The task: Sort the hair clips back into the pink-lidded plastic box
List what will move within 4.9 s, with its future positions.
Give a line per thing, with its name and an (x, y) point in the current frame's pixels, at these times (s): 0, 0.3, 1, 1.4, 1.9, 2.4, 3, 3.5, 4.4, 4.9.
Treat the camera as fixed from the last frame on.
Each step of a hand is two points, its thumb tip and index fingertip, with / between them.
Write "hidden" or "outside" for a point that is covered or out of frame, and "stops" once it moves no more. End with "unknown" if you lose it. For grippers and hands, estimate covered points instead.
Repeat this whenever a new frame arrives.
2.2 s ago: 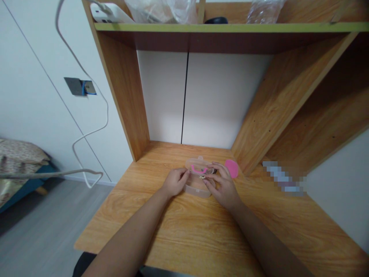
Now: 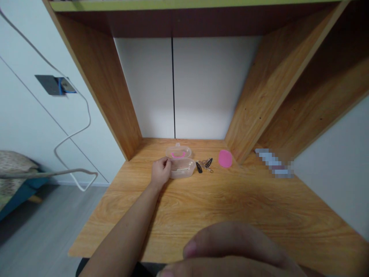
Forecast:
black snap hair clip: (209, 162) (209, 162) (209, 162) (209, 162) (206, 166) (202, 166) (196, 167) (197, 168) (196, 169) (192, 172)
black snap hair clip: (199, 167) (199, 167) (199, 167) (199, 167) (199, 167) (199, 167) (194, 170) (193, 174) stops

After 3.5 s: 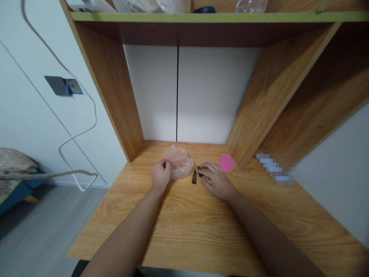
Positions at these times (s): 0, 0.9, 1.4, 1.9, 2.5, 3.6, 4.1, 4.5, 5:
black snap hair clip: (200, 171) (200, 172) (196, 174) (194, 176) (197, 181) (190, 183) (188, 185) stops
black snap hair clip: (194, 177) (194, 177) (194, 177) (193, 180) (192, 179) (191, 186) stops
right hand: (203, 178)/(197, 173) (204, 174)/(200, 172) (200, 179)/(192, 177) (194, 185)/(190, 181) (202, 183)/(191, 178) (197, 183)/(193, 184) (195, 188)/(193, 186) (196, 188)/(193, 186) (196, 187)/(195, 188)

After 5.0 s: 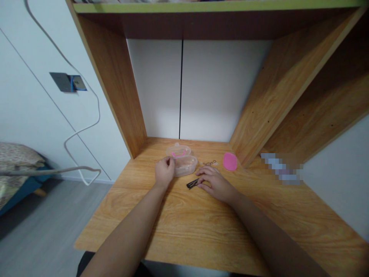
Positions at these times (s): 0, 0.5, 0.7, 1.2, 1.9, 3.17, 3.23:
clear plastic box with pink-handled lid: (184, 162) (185, 162) (184, 162) (184, 162) (185, 162) (196, 171) (196, 171)
black snap hair clip: (193, 183) (192, 183) (192, 183) (192, 182) (191, 185) (201, 166) (200, 167)
black snap hair clip: (193, 185) (192, 183) (192, 183) (192, 184) (192, 187) (201, 167) (200, 168)
left hand: (172, 159)/(176, 163) (172, 160)/(176, 163) (172, 160)/(176, 164) (172, 160)/(176, 162) (173, 160)/(177, 162) (187, 166)/(189, 171) (187, 166)/(189, 171)
right hand: (199, 185)/(198, 185) (199, 181)/(199, 181) (199, 181)/(199, 181) (197, 182)/(195, 177) (198, 184)/(199, 183) (209, 169)/(207, 168) (208, 170)/(206, 169)

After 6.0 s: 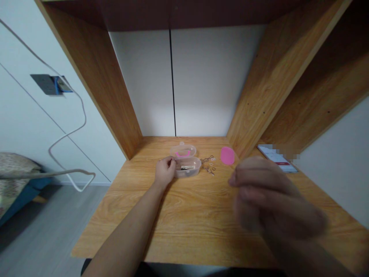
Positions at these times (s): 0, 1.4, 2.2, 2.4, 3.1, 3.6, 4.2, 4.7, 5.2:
gold wire hair clip: (210, 170) (206, 172) (202, 173) (200, 173) stops
gold wire hair clip: (208, 159) (208, 159) (208, 159) (208, 159) (208, 159) (200, 165) (201, 168) (204, 172) (202, 175)
right hand: (235, 179)/(235, 181) (212, 176)/(214, 176) (208, 172)/(207, 172) (209, 169)/(205, 167) (207, 176)/(206, 175) (210, 169)/(206, 163) (210, 165)/(208, 166) (211, 164)/(209, 166) (210, 164)/(209, 171)

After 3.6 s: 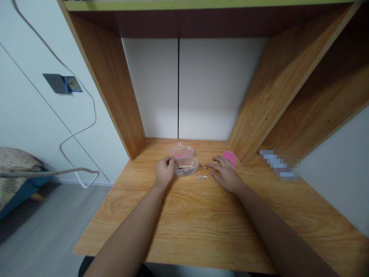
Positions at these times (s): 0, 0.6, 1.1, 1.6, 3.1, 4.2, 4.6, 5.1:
gold wire hair clip: (204, 166) (206, 169) (208, 174) (208, 176) (201, 178) (197, 179) stops
right hand: (212, 171)/(208, 166) (212, 168)/(210, 169) (214, 166)/(211, 169) (213, 167)/(211, 174) (207, 183)/(207, 175) (208, 180)/(208, 181) (205, 179)/(206, 180) (203, 179)/(203, 179)

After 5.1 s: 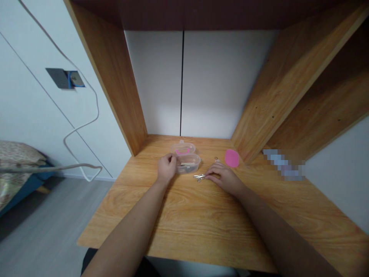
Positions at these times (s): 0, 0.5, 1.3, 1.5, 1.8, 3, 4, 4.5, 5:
clear plastic box with pink-handled lid: (187, 159) (187, 159) (188, 159) (187, 159) (187, 159) (189, 160) (200, 168) stops
gold wire hair clip: (199, 178) (201, 178) (200, 177) (200, 179) (201, 178) (201, 173) (205, 166) (205, 166) (203, 170)
gold wire hair clip: (199, 176) (201, 176) (200, 176) (200, 177) (201, 177) (201, 170) (205, 165) (205, 165) (203, 169)
left hand: (174, 158)/(179, 159) (174, 158)/(179, 159) (174, 158)/(179, 160) (174, 158)/(179, 159) (174, 158)/(179, 159) (176, 158)/(181, 160) (189, 165)/(191, 169) (189, 165)/(190, 171) (189, 165)/(189, 172)
right hand: (205, 177)/(206, 177) (206, 176)/(203, 174) (206, 176)/(205, 176) (206, 179)/(204, 178) (206, 178)/(204, 178) (209, 172)/(207, 172) (214, 169)/(210, 166) stops

